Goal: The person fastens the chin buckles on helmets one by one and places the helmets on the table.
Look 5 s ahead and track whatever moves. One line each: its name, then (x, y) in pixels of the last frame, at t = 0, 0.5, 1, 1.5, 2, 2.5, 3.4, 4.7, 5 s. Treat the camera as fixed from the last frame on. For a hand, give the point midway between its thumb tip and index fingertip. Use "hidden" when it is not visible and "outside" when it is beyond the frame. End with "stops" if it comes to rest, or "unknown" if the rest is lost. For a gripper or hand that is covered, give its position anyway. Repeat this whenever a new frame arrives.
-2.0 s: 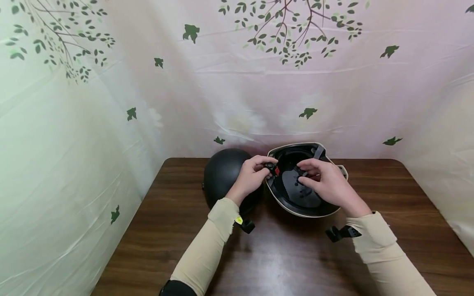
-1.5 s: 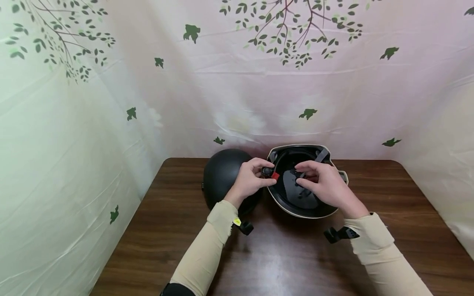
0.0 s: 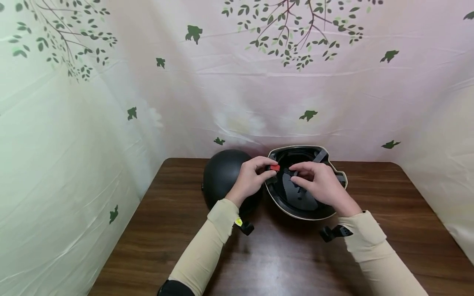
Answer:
left hand: (281, 170) (284, 169) (285, 172) (284, 172) (285, 172) (287, 172) (291, 170) (293, 171) (289, 174)
right hand: (296, 176) (292, 175) (292, 173) (292, 174) (291, 173) (289, 173) (292, 171) (303, 173) (307, 173)

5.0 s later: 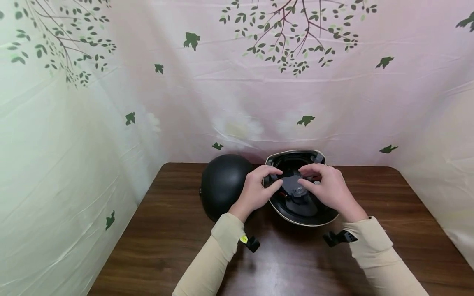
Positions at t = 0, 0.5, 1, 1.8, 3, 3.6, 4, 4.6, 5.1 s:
left hand: (287, 178) (277, 189) (273, 194) (270, 191) (281, 196) (279, 197) (279, 196) (307, 175) (325, 172)
right hand: (305, 177) (326, 172) (340, 173) (346, 179) (349, 173) (333, 178) (333, 181) stops

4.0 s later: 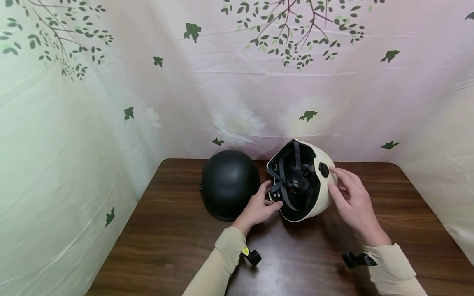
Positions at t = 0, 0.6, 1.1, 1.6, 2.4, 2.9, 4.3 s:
cream helmet with chin strap: (301, 180) (304, 177) (304, 175) (303, 176) (300, 177) (300, 177) (309, 174)
left hand: (280, 192) (310, 171) (328, 169) (328, 172) (320, 174) (318, 174) (297, 167)
right hand: (336, 177) (338, 178) (337, 180) (337, 181) (331, 182) (330, 182) (326, 175)

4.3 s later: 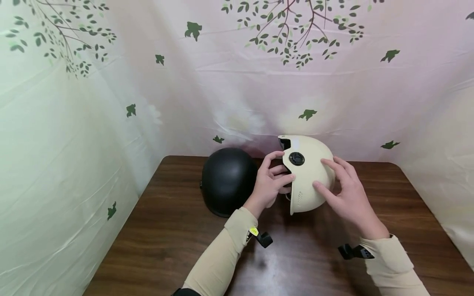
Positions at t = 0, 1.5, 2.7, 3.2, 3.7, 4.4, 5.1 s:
cream helmet with chin strap: (307, 172) (299, 175) (298, 175) (305, 181) (305, 182) (301, 189) (298, 190)
left hand: (295, 165) (281, 165) (279, 168) (285, 180) (284, 181) (287, 179) (266, 177)
right hand: (324, 174) (320, 172) (325, 173) (329, 176) (327, 179) (318, 184) (312, 183)

